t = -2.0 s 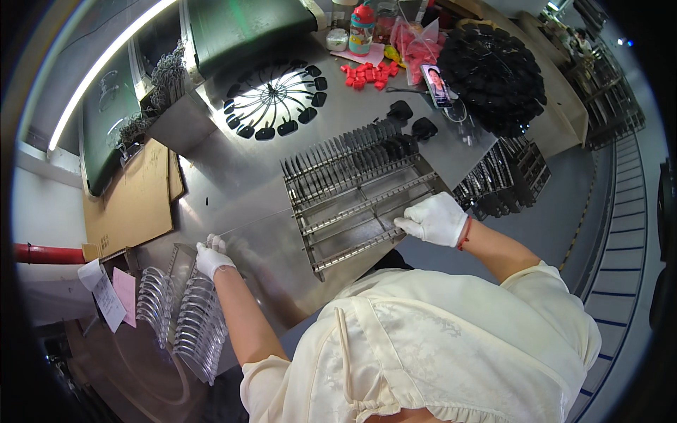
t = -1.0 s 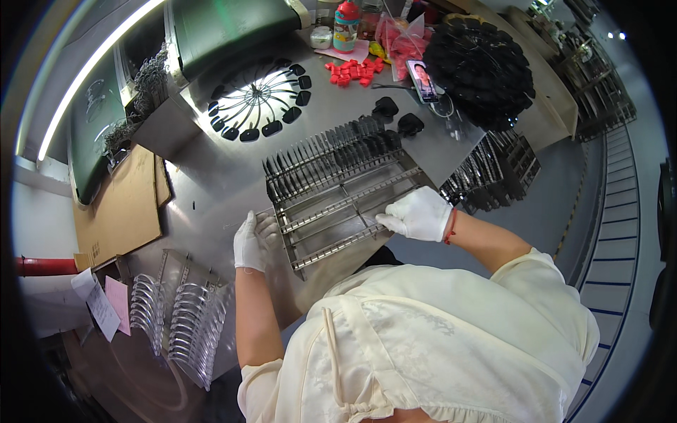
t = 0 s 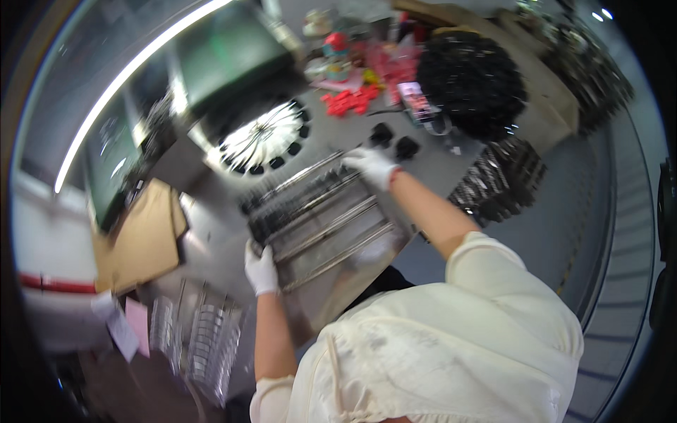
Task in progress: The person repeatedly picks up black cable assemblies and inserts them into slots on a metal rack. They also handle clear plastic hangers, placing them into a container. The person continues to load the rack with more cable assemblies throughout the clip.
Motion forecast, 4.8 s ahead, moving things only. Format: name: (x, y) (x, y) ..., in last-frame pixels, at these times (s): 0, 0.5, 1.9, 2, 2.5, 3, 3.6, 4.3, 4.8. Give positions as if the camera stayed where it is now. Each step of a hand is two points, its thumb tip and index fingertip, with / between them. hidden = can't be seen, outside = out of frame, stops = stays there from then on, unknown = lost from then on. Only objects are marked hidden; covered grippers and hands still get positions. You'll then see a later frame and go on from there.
spoked wheel of black lenses: (260, 132) (260, 132) (248, 145) (251, 178) (282, 163) (273, 159) (290, 165) (240, 195) (253, 184)
spoked wheel of black lenses: hidden hidden hidden hidden (469, 64) (459, 23) (303, 151) (247, 182) (258, 172)
spoked wheel of black lenses: hidden hidden hidden hidden hidden (455, 52) (438, 86) (403, 91) (471, 77)
left hand: (267, 246)/(254, 239) (259, 251)/(251, 244) (235, 231)/(225, 219) (249, 202)/(234, 186) (295, 172)/(273, 131) (283, 146)/(261, 128) (336, 168)/(295, 125) (242, 191)/(232, 167) (251, 195)/(241, 152)
right hand: (343, 161)/(344, 156) (290, 270)/(285, 258) (277, 161)/(266, 134) (293, 188)/(271, 161) (457, 51)/(462, 51) (466, 26)/(460, 31) (315, 135)/(307, 149) (407, 100)/(403, 97) (481, 73)/(478, 73)

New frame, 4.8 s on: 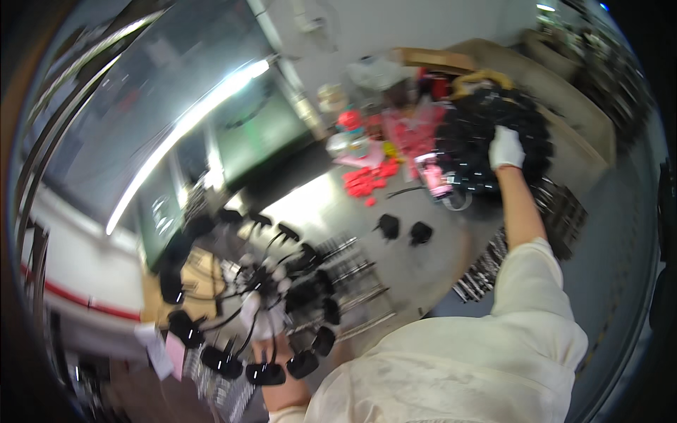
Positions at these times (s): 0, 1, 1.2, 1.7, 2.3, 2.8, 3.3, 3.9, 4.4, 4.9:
spoked wheel of black lenses: (260, 283) (258, 343) (280, 341) (236, 332) (270, 345) (239, 341) (269, 338) (255, 327) (260, 334) (263, 326)
spoked wheel of black lenses: (260, 278) (258, 339) (280, 337) (237, 328) (270, 342) (244, 338) (273, 335) (259, 325) (266, 331) (267, 323)
stack of black lenses: hidden hidden (307, 205) (415, 235) hidden hidden hidden hidden hidden hidden
stack of black lenses: hidden hidden hidden hidden hidden hidden (350, 316) (331, 320) (349, 318) (366, 317)
left hand: (252, 299)/(250, 258) (256, 381)/(258, 313) (286, 381)/(295, 307) (251, 359)/(240, 307) (266, 370)/(278, 326) (261, 380)/(259, 331) (281, 350)/(273, 309) (268, 329)/(250, 296) (279, 348)/(288, 316) (278, 314)/(254, 278)
right hand: (499, 131)/(497, 131) (327, 258)/(288, 255) (332, 254)/(309, 234) (423, 239)/(406, 233) (347, 254)/(321, 235) (352, 289)/(344, 285) (355, 329)/(348, 331) (349, 336)/(339, 339) (277, 305)/(268, 292) (356, 337)/(350, 337)

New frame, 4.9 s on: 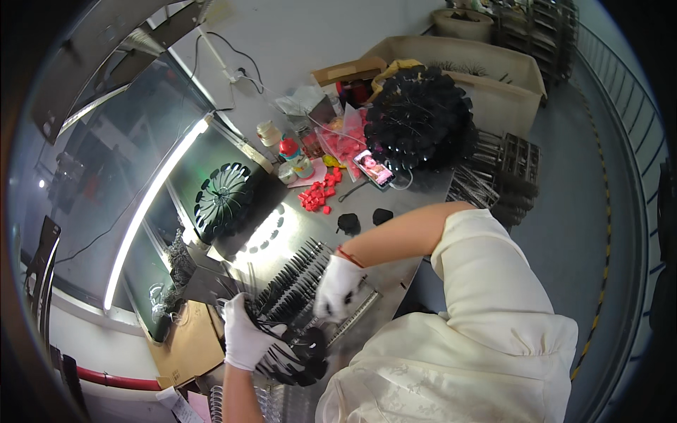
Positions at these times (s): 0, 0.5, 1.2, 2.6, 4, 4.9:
spoked wheel of black lenses: (262, 336) (267, 354) (243, 322) (225, 315) (288, 299) hidden
spoked wheel of black lenses: (266, 333) (270, 351) (243, 318) (225, 310) (291, 296) hidden
stack of black lenses: (347, 298) (314, 298) (276, 296) (321, 317) (347, 325) (328, 337)
left hand: (273, 323)/(241, 294) (294, 345)/(289, 329) (234, 333)/(225, 295) (238, 307)/(203, 289) (298, 296)/(273, 265) (338, 318)/(355, 308)
right hand: (344, 319)/(339, 322) (252, 325)/(246, 309) (279, 311)/(261, 291) (306, 324)/(296, 317) (338, 331)/(324, 331) (347, 322)/(334, 308)

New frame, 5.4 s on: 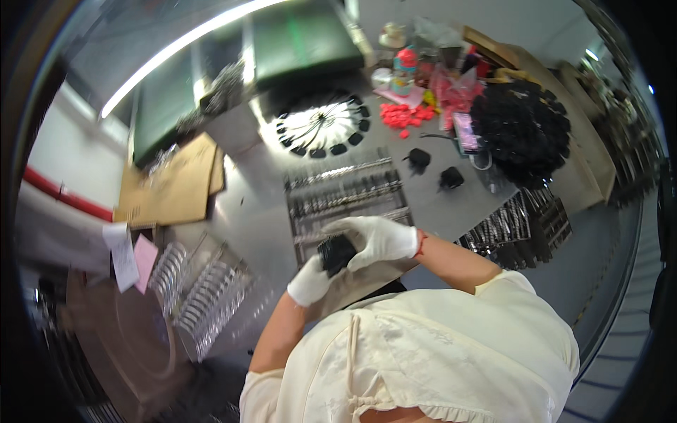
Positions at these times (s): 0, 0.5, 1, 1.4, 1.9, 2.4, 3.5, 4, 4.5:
stack of black lenses: (336, 254) (345, 243) (313, 237) (317, 239) (335, 231) (330, 234) (377, 289) (385, 203) (371, 217)
left hand: (344, 267)/(351, 259) (332, 273)/(341, 268) (286, 275)/(291, 267) (290, 277)/(293, 267) (289, 278)/(293, 270) (281, 285)/(287, 278) (373, 289)/(381, 278) (369, 247)/(359, 214) (323, 275)/(305, 250)
right hand: (346, 268)/(324, 233) (352, 255)/(328, 231) (309, 247)/(297, 233) (315, 249)/(302, 238) (342, 244)/(330, 227) (337, 248)/(321, 234) (385, 297)/(357, 269) (385, 220)/(378, 195) (373, 232)/(362, 223)

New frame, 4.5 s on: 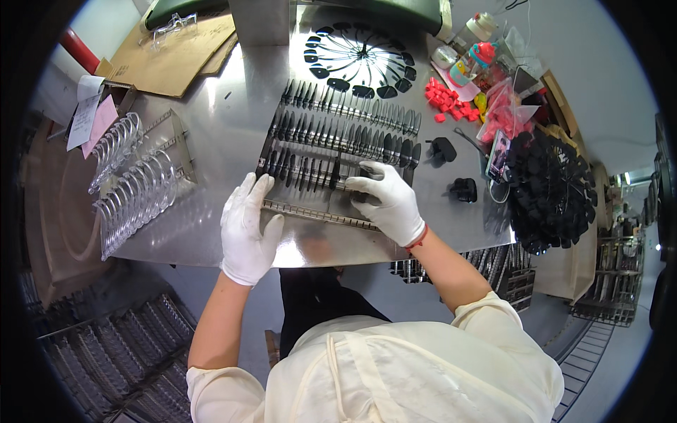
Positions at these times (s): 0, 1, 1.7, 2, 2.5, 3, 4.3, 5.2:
slotted metal rack: (338, 155) (338, 155) (338, 155) (338, 155) (338, 155) (338, 155) (336, 152) (356, 173)
stack of black lenses: (365, 182) (410, 196) (422, 189) (427, 186) (437, 180) hidden hidden hidden
left hand: (275, 219)/(268, 178) (350, 227)/(359, 183) (348, 222)/(364, 187) (336, 207)/(352, 166) (330, 218)/(343, 181) (192, 171)/(177, 141) (121, 16)/(132, 12) (177, 90)/(187, 99)
right hand: (358, 200)/(352, 182) (401, 211)/(408, 179) (391, 212)/(395, 180) (391, 215)/(391, 180) (412, 192)/(442, 162) (263, 187)/(265, 151) (404, 212)/(409, 208) (420, 237)/(425, 229)

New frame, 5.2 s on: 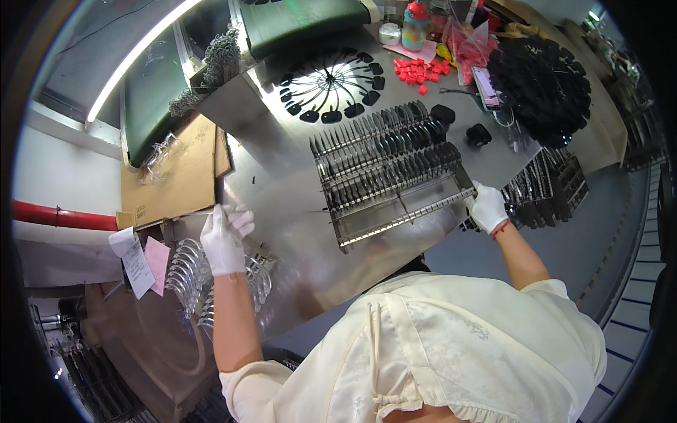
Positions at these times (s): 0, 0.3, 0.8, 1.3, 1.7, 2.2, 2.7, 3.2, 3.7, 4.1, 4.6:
slotted metal rack: (389, 177) (392, 176) (377, 172) (370, 175) stops
thin metal rod: (259, 211) (310, 209) (340, 198) hidden hidden hidden hidden hidden hidden hidden hidden
stack of black lenses: (478, 135) (478, 135) (478, 135) (478, 135) (475, 134) (451, 171) (363, 267) (370, 251) (369, 227) (344, 241) (377, 227)
left hand: (216, 206)/(229, 207) (240, 206)/(249, 208) (273, 200)/(282, 204) (302, 207)/(309, 208) (312, 228)/(309, 219) (361, 238)/(365, 227) (388, 256)/(394, 246) (381, 262)/(390, 255) (329, 264)/(336, 254) (325, 252)/(329, 242) (320, 272)/(325, 262)
right hand: (466, 195)/(466, 186) (474, 189)/(473, 177) (454, 189)/(459, 182) (431, 190)/(440, 187) (475, 143)/(472, 122) (448, 184)/(445, 163) (361, 273)/(354, 264) (382, 267)/(361, 230) (374, 249)/(352, 215) (350, 256)/(333, 247) (391, 242)/(374, 227)

